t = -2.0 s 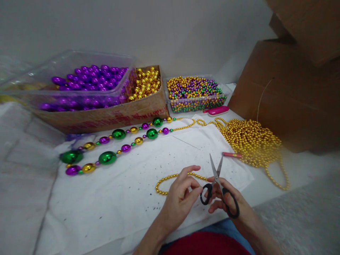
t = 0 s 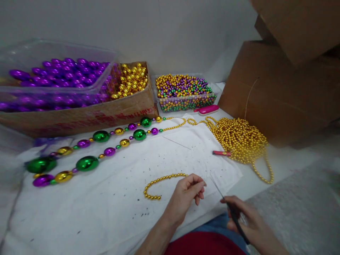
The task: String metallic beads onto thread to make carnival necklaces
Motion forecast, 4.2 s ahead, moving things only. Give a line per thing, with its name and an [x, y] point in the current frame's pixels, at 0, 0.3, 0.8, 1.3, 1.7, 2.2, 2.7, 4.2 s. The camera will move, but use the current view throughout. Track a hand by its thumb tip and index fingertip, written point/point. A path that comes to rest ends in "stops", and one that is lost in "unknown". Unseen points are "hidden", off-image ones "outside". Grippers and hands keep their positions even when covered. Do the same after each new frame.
black-handled scissors: [228, 205] [227, 210] [225, 184] [202, 142] stops
thin clear thread: [206, 186] [214, 193] [208, 197] hidden hidden hidden hidden [160, 167]
left hand: [205, 184]/[205, 187] [216, 194]/[213, 197] [210, 195]/[207, 199] [204, 197]/[201, 203] [202, 196]/[201, 200] [201, 193]/[199, 198] [202, 194]/[202, 200] [162, 167]/[160, 168]
right hand: [227, 221]/[223, 201] [226, 229]/[221, 209] [219, 191]/[221, 181] [200, 143]/[203, 141] [200, 164]/[205, 164] [209, 168]/[212, 172] [277, 182]/[271, 170] [253, 135]/[253, 141]

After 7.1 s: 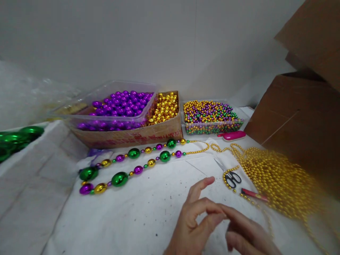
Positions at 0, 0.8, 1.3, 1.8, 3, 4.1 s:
long beading needle: [197, 169] [199, 171] [208, 171] [189, 199] [189, 212] [189, 211]
left hand: [219, 213]/[223, 219] [205, 176]/[209, 173] [211, 170]/[210, 172] [193, 189]/[195, 190] [192, 194]/[195, 190] [193, 197]/[195, 192]

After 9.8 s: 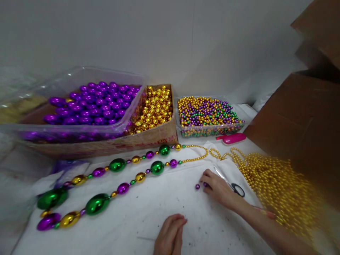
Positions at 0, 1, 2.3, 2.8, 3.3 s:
left hand: [183, 230]/[187, 223] [196, 192]/[199, 182] [191, 109]/[197, 109] [190, 109]/[194, 110] [192, 111]/[193, 110]
right hand: [206, 191]/[199, 186] [214, 124]/[214, 122] [192, 113]/[192, 112] [196, 118]/[196, 116] [196, 116]/[196, 114]

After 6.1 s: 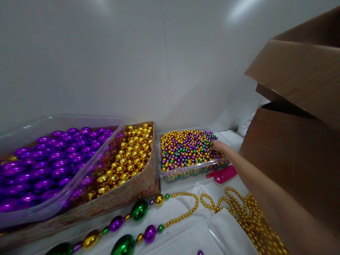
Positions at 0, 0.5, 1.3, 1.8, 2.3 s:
right hand: [207, 146]/[207, 145] [212, 142]/[211, 141] outside outside/[212, 244] outside

